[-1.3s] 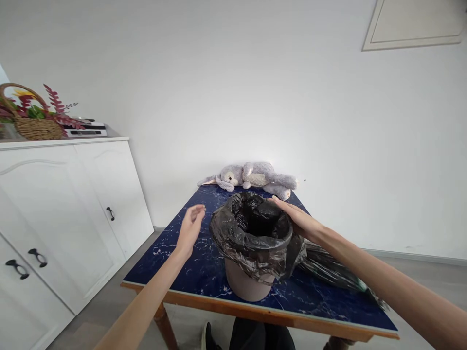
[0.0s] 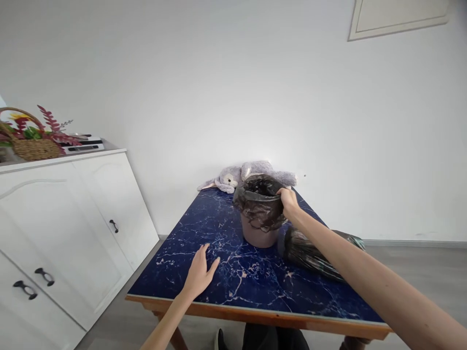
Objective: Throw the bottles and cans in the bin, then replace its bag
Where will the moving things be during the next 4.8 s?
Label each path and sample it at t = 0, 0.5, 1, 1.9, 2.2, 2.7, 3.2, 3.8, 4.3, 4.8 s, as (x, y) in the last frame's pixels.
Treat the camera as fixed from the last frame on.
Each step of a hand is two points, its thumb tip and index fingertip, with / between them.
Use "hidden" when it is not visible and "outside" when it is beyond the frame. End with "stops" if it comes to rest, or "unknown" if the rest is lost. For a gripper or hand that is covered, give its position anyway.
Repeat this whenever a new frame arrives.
small bin lined with a black bag: (260, 211) (296, 203) (301, 201) stops
right hand: (268, 185)/(267, 189) (316, 182)/(314, 184) unknown

